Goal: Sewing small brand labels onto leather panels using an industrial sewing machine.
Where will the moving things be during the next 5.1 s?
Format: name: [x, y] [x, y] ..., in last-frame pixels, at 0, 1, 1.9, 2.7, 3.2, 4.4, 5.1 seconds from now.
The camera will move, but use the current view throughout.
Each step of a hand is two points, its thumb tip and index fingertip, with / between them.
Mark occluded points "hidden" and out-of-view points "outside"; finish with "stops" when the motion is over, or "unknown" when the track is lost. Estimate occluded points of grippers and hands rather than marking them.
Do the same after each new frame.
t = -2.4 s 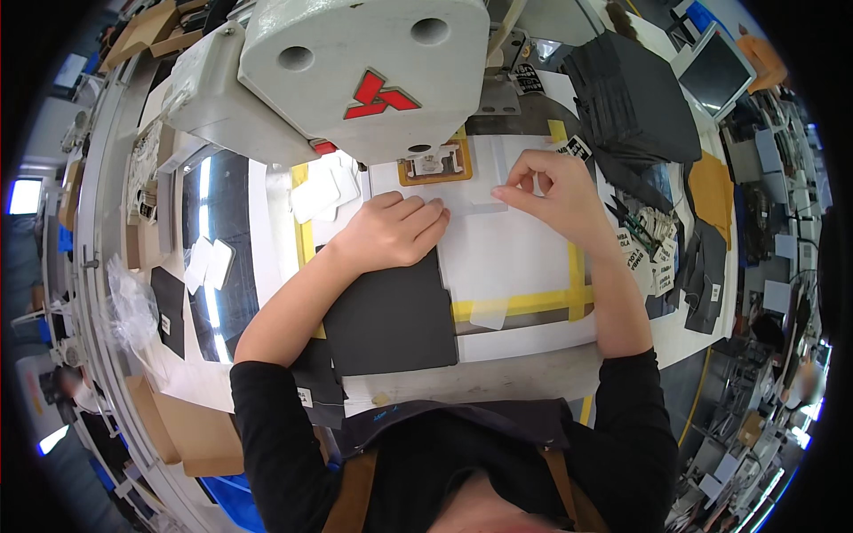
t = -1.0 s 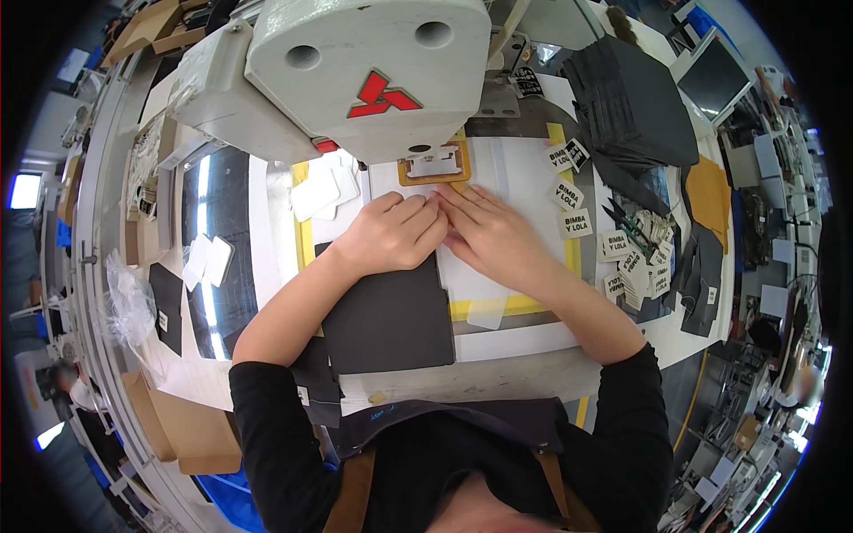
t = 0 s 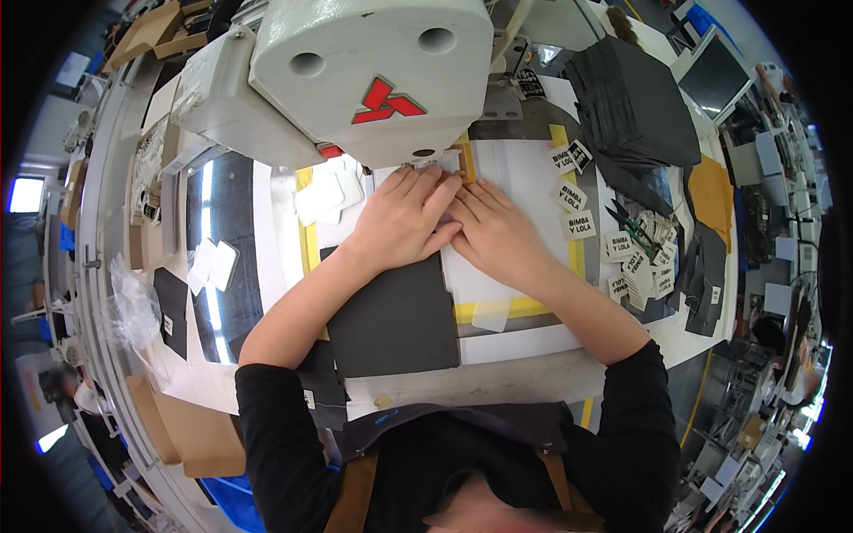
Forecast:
left hand: [452, 222]/[454, 178] [438, 209]/[454, 178] [439, 254]/[450, 249] [438, 250]/[449, 251] [438, 252]/[450, 246] [419, 351]/[409, 347] [419, 362]/[413, 346]
right hand: [452, 229]/[448, 195] [471, 202]/[469, 185] [445, 186]/[446, 176] [435, 204]/[438, 180] [446, 200]/[443, 171] [524, 296]/[526, 274] [452, 348]/[446, 339]

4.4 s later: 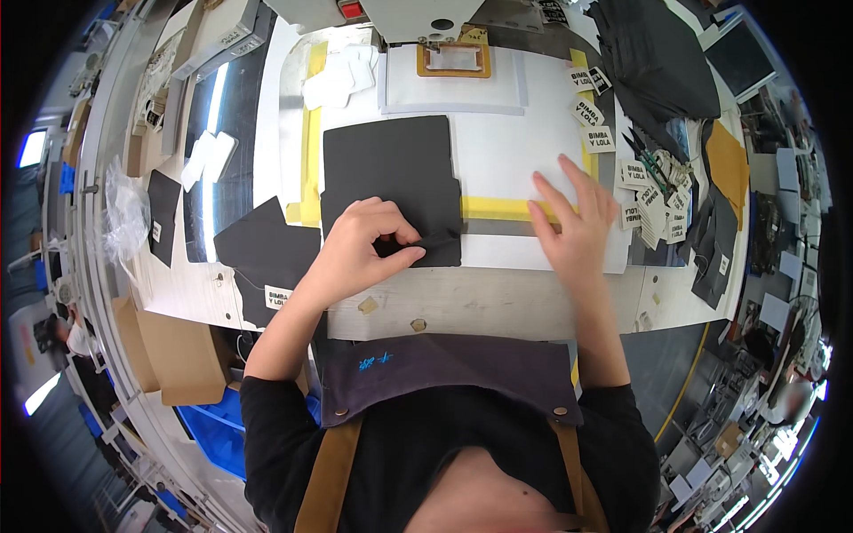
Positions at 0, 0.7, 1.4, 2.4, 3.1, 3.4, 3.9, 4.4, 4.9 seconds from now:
black leather panel: [392, 189] [392, 188] [393, 189] [427, 192] [454, 187] [449, 187] [486, 173] [518, 163] [535, 125]
left hand: [415, 249]/[405, 243] [414, 259]/[409, 243] [406, 252]/[408, 243] [382, 259]/[394, 250] [482, 145]/[474, 65] [474, 126]/[480, 69] [497, 228]/[521, 167] [455, 198]/[466, 190] [457, 147]/[471, 136]
right hand: [534, 207]/[538, 181] [452, 248]/[446, 236] [452, 252]/[446, 238] [480, 212]/[449, 144] [514, 211]/[502, 143] [508, 218]/[500, 142] [526, 205]/[527, 136] [551, 206]/[568, 136] [563, 167]/[591, 107]

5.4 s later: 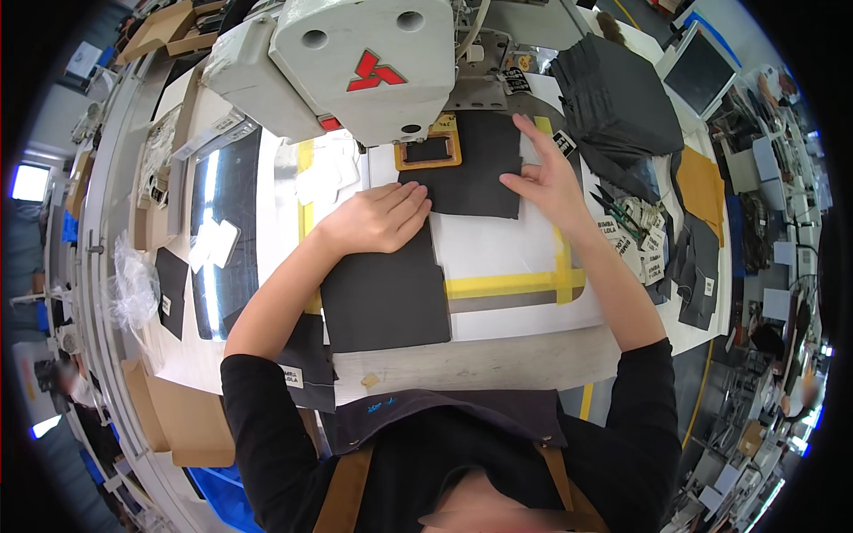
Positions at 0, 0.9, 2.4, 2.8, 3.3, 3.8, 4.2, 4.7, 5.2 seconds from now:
black leather panel: [461, 165] [425, 160] stops
left hand: [407, 213]/[421, 202] [390, 210]/[379, 187] [378, 211]/[367, 207] [378, 210]/[368, 202] [378, 211]/[378, 196] stops
right hand: [506, 182]/[512, 121] [484, 200]/[475, 189] [493, 205]/[489, 193] [500, 192]/[492, 182] [498, 183]/[489, 179] [496, 186]/[484, 173] [497, 192]/[483, 182] [487, 202]/[488, 194] [490, 201]/[487, 192]

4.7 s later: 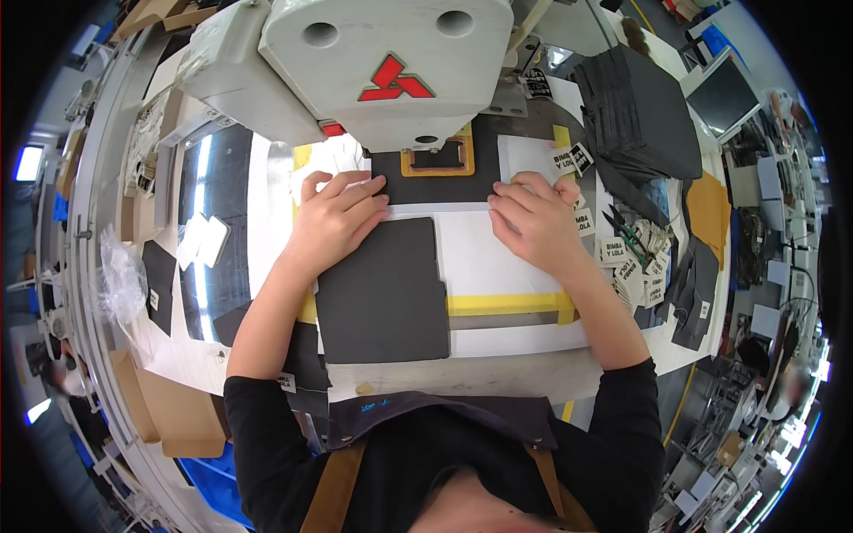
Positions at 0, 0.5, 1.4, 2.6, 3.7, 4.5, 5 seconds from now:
left hand: [380, 211]/[379, 201] [379, 209]/[380, 199] [378, 208]/[379, 197] [413, 185]/[420, 173] [421, 205]/[434, 168] [420, 201]/[404, 141] [413, 195]/[394, 142]
right hand: [497, 212]/[499, 204] [500, 211]/[498, 202] [565, 203]/[567, 193] [444, 169]/[435, 159] [460, 204]/[450, 175] [452, 186]/[432, 168] [455, 185]/[433, 166]

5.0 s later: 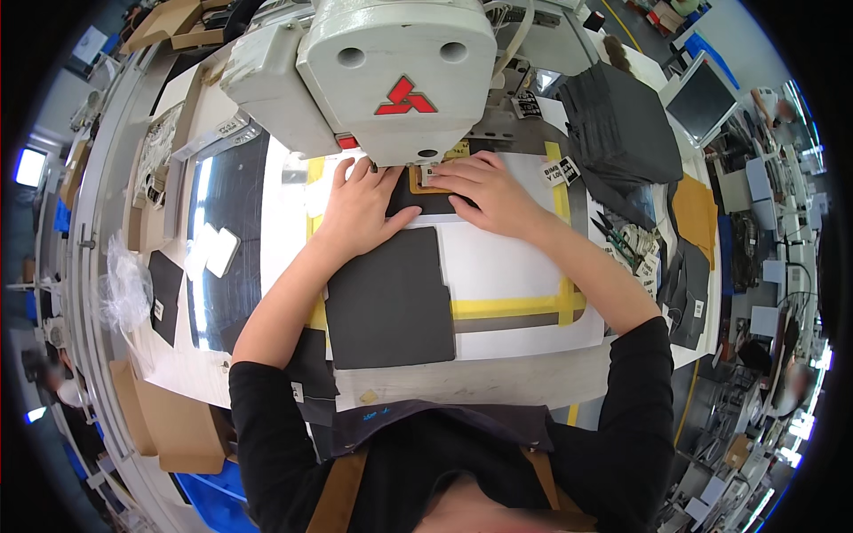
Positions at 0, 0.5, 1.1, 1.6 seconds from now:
left hand: [414, 211]/[396, 162] [407, 207]/[395, 163] [400, 211]/[392, 169] [396, 201]/[389, 161]

